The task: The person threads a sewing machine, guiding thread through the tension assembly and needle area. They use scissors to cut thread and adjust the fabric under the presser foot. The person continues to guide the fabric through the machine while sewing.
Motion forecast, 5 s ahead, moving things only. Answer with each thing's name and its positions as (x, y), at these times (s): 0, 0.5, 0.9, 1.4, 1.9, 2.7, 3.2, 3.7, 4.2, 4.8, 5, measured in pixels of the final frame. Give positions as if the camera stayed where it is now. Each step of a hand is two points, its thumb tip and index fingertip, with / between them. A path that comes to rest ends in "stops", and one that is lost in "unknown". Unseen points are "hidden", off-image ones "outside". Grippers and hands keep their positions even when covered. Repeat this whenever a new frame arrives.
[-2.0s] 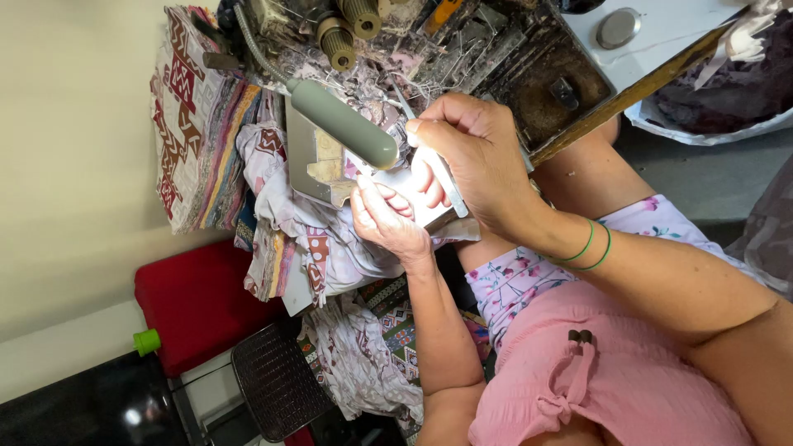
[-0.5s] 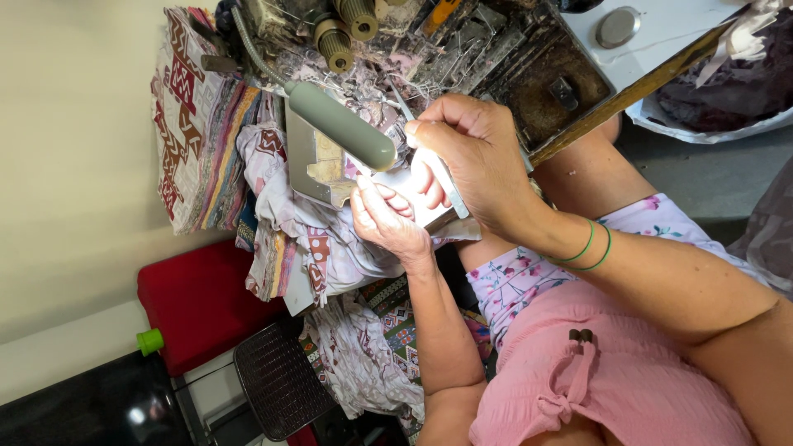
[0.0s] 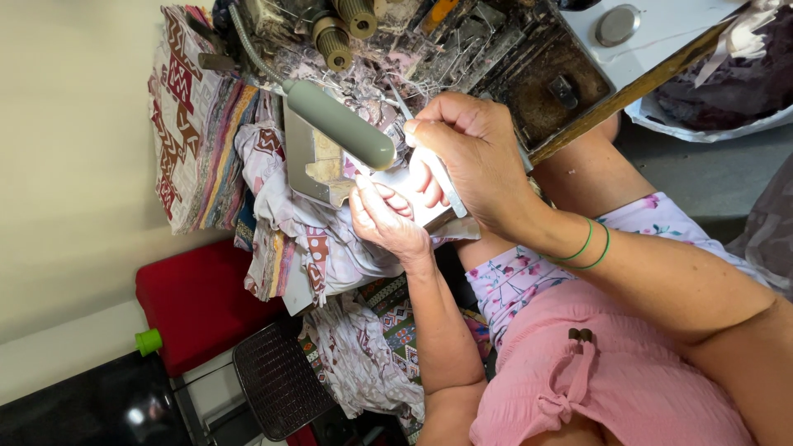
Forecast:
metal tweezers: (429, 152) (428, 153) (429, 153) (432, 153) (432, 153) (430, 152) (430, 152) (432, 153) (430, 156) (410, 177) (405, 182)
left hand: (358, 184)/(393, 199) (357, 184)/(393, 200) (357, 184)/(394, 200) (359, 181)/(395, 199) (359, 182)/(394, 198) (360, 182)/(394, 199) (360, 181)/(393, 198) (359, 184)/(393, 200) (356, 183)/(392, 199) (353, 194)/(376, 207) (345, 196)/(373, 213)
right hand: (416, 124)/(414, 138) (414, 125)/(414, 141) (412, 127)/(411, 142) (414, 131)/(410, 145) (412, 130)/(408, 145) (412, 128)/(408, 143) (412, 130)/(408, 144) (411, 132)/(409, 147) (406, 134)/(406, 147) (395, 163)/(395, 174) (386, 167)/(388, 175)

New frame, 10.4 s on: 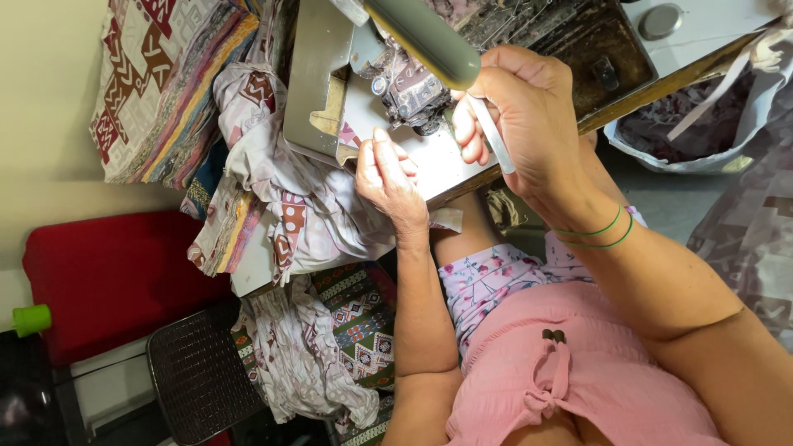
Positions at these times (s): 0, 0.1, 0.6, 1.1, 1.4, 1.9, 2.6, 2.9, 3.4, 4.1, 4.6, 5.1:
metal tweezers: (476, 104) (475, 108) (471, 151) (465, 162) (464, 163) (466, 143) (492, 105) (490, 97) (488, 93) (494, 93) stops
left hand: (376, 135)/(401, 164) (375, 135)/(400, 165) (355, 163)/(385, 183) (352, 168)/(380, 190) (353, 164)/(381, 188) (356, 159)/(385, 183) (371, 134)/(399, 159) stops
right hand: (463, 87)/(463, 101) (461, 87)/(462, 101) (446, 111)/(441, 145) (437, 121)/(433, 154) (437, 126)/(433, 156) (439, 114)/(442, 136) (470, 79)/(470, 100) (472, 76)/(468, 91) (477, 75)/(469, 84) stops

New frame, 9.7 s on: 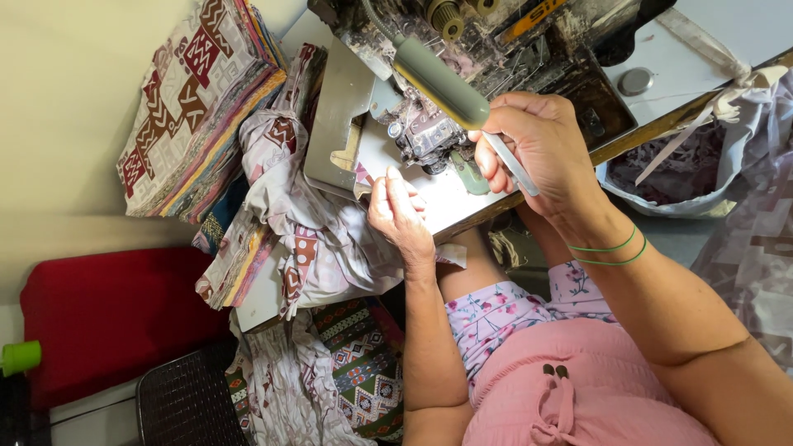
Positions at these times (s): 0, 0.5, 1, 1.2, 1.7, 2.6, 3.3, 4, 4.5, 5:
metal tweezers: (496, 142) (494, 143) (495, 141) (497, 141) (498, 140) (497, 140) (497, 140) (499, 141) (528, 185) (541, 194)
left hand: (390, 172)/(414, 196) (391, 173)/(414, 199) (390, 172)/(415, 197) (391, 171)/(416, 197) (391, 171)/(417, 195) (392, 169)/(416, 194) (394, 170)/(418, 195) (392, 172)/(416, 195) (452, 147)/(426, 139) (455, 132)/(449, 129)
right hand: (479, 125)/(475, 137) (478, 127)/(473, 136) (482, 124)/(475, 134) (481, 123)/(476, 132) (485, 122)/(476, 132) (483, 122)/(474, 133) (481, 126)/(474, 132) (485, 123)/(476, 131) (504, 158)/(502, 180) (521, 171)/(520, 195)

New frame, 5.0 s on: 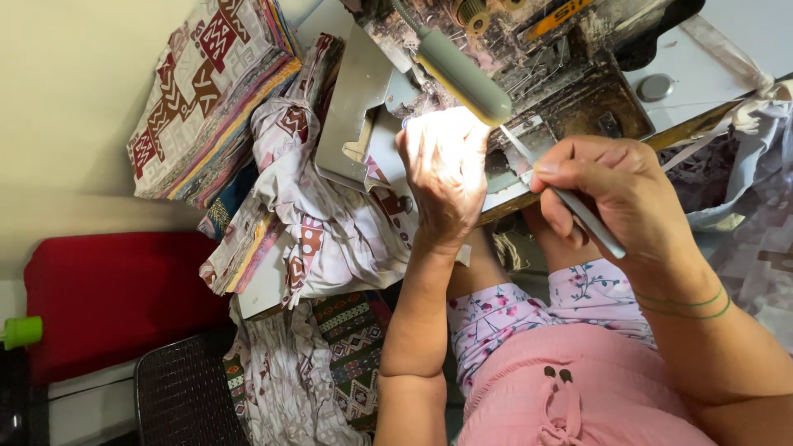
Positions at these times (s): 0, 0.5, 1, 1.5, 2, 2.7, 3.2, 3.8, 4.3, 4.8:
metal tweezers: (561, 192) (597, 139) (556, 163) (565, 134) (556, 138) (561, 133) (573, 124) (541, 200) stops
white sewing thread: (511, 131) (483, 141) (501, 149) (507, 150) (508, 144) (512, 142) (517, 138) (496, 141) (494, 145) (493, 136)
left hand: (478, 127)/(471, 123) (471, 164)/(458, 152) (494, 182)/(489, 179) (465, 156)/(457, 155) (502, 153)/(499, 153) (507, 155)/(507, 144) (501, 148)/(505, 141) (472, 152)/(489, 148) (470, 154)/(487, 153) (465, 159)/(482, 153)
right hand: (543, 168)/(539, 192) (559, 178)/(581, 175) (523, 191)/(506, 161) (517, 148)/(526, 156) (512, 151)/(518, 154) (516, 143)/(520, 144) (528, 132)/(533, 141) (541, 212)/(522, 213) (529, 205)/(520, 224) (529, 197)/(522, 216)

